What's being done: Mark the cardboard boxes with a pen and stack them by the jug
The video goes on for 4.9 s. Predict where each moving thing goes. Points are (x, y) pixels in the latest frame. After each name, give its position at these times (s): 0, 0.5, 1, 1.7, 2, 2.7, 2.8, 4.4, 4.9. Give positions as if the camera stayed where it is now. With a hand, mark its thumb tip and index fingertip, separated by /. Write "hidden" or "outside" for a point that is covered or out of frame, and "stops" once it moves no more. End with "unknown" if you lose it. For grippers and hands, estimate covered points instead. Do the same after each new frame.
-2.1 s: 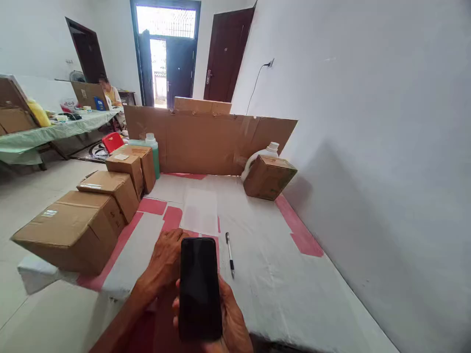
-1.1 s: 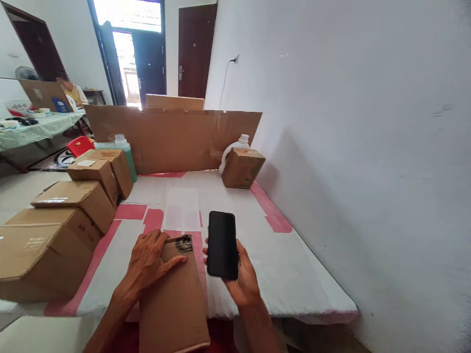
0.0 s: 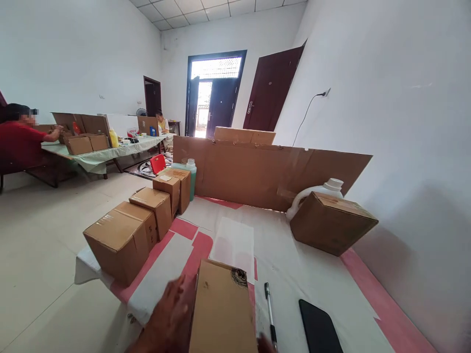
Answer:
taped cardboard box with scribbled corner: (223, 309) (228, 283) (211, 248) (179, 211) stops
cardboard box with green print: (331, 224) (331, 224) (331, 224) (331, 224) (331, 224) (291, 216) (258, 215) (244, 232) (233, 233)
left hand: (186, 302)/(189, 278) (174, 275)/(198, 285) (210, 301)/(187, 260) (198, 251)/(181, 231) (275, 256)/(271, 231) (300, 224)/(285, 208) (263, 229)/(248, 211) (228, 252)/(227, 225) (218, 243)/(218, 222)

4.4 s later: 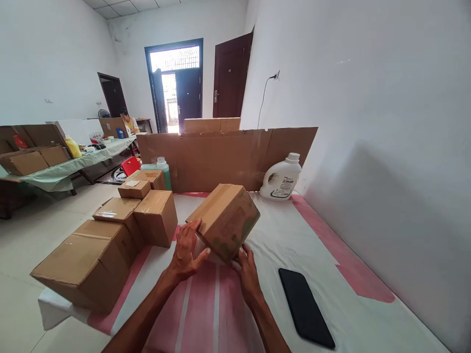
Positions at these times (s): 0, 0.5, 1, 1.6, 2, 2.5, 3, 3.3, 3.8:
pen with black grip: (253, 275) (253, 275) (253, 275) hidden hidden hidden (338, 291) (270, 270) (308, 243)
cardboard box with green print: (224, 222) (213, 225) (214, 251) (230, 260) (224, 268) (226, 272) (231, 273) (228, 273) (225, 270)
left hand: (208, 248)/(202, 221) (197, 242)/(194, 220) (178, 233)/(175, 212) (200, 227)/(205, 216) (216, 258)/(205, 219) (217, 259)/(210, 227) (222, 267)/(215, 229) (221, 267)/(214, 230) (217, 261)/(209, 228)
right hand: (243, 248)/(238, 239) (242, 238)/(236, 230) (251, 229)/(241, 217) (247, 291)/(260, 285) (249, 311)/(248, 301) (252, 296)/(255, 305) (291, 264)/(290, 264) (230, 259)/(227, 260) (282, 243)/(286, 256)

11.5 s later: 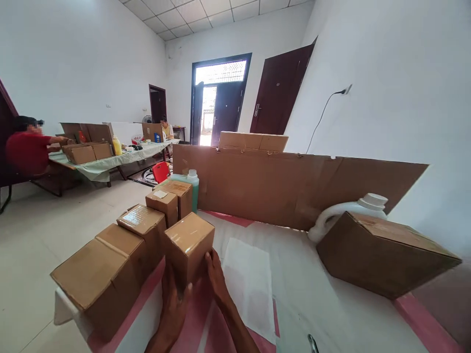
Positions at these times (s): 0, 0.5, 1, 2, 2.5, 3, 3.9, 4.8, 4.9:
pen with black grip: (313, 344) (313, 344) (313, 344) (313, 344) (313, 344) (313, 344) outside outside outside
taped cardboard box with scribbled corner: (189, 248) (233, 320) (238, 298) (244, 310) outside outside outside outside outside
left hand: (185, 285)/(168, 267) outside/(207, 346) outside/(209, 286) (215, 288)/(214, 272) (245, 318)/(237, 295) (232, 330)/(217, 311) outside/(232, 285) outside/(229, 285) outside/(228, 285)
right hand: (208, 253)/(203, 248) (267, 315)/(254, 312) unknown

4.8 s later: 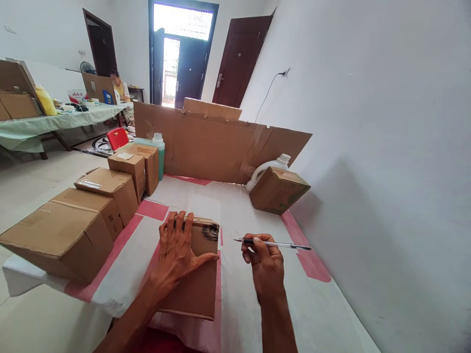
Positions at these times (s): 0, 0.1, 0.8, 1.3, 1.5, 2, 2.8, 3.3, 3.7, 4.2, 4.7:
black smartphone: (269, 281) (269, 281) (263, 276) (280, 282) (245, 281) (209, 287) (226, 264) (256, 255) (250, 256) (247, 254) (246, 253)
pen with black grip: (272, 243) (248, 244) (234, 264) stops
taped cardboard box with scribbled corner: (191, 270) (191, 268) (190, 269) (190, 269) (188, 272) (174, 268) (186, 267) (187, 253) stops
left hand: (214, 252)/(194, 214) (213, 250)/(194, 215) (210, 250)/(194, 216) (211, 254)/(192, 218) (206, 252)/(191, 220) (181, 236)/(188, 221) (191, 242)/(188, 215) (203, 227)/(188, 206) (195, 224)/(183, 212) (190, 221)/(181, 207) (160, 238)/(158, 226)
right hand: (252, 235)/(251, 242) (241, 246)/(245, 253) (258, 277)/(272, 281) (275, 279)/(264, 264) (264, 267)/(226, 265) (224, 262)/(187, 273) (241, 252)/(212, 251) (264, 244)/(252, 253) (244, 252)/(258, 252) (242, 254)/(254, 254) (242, 257)/(245, 257)

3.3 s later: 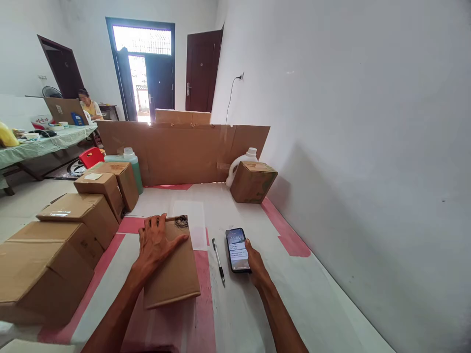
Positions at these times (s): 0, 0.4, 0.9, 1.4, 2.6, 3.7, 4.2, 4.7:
taped cardboard box with scribbled corner: (171, 263) (168, 265) (169, 263) (169, 262) (250, 206) (264, 196) stops
left hand: (183, 233)/(166, 215) (176, 232)/(164, 223) (171, 230)/(162, 218) (141, 254)/(140, 242) (237, 231)/(225, 209) (227, 231)/(221, 219) (17, 295)/outside unknown
right hand: (243, 237)/(236, 248) (229, 249)/(243, 246) (228, 252)/(240, 249) (226, 254)/(230, 253) (266, 221)/(257, 215) unknown

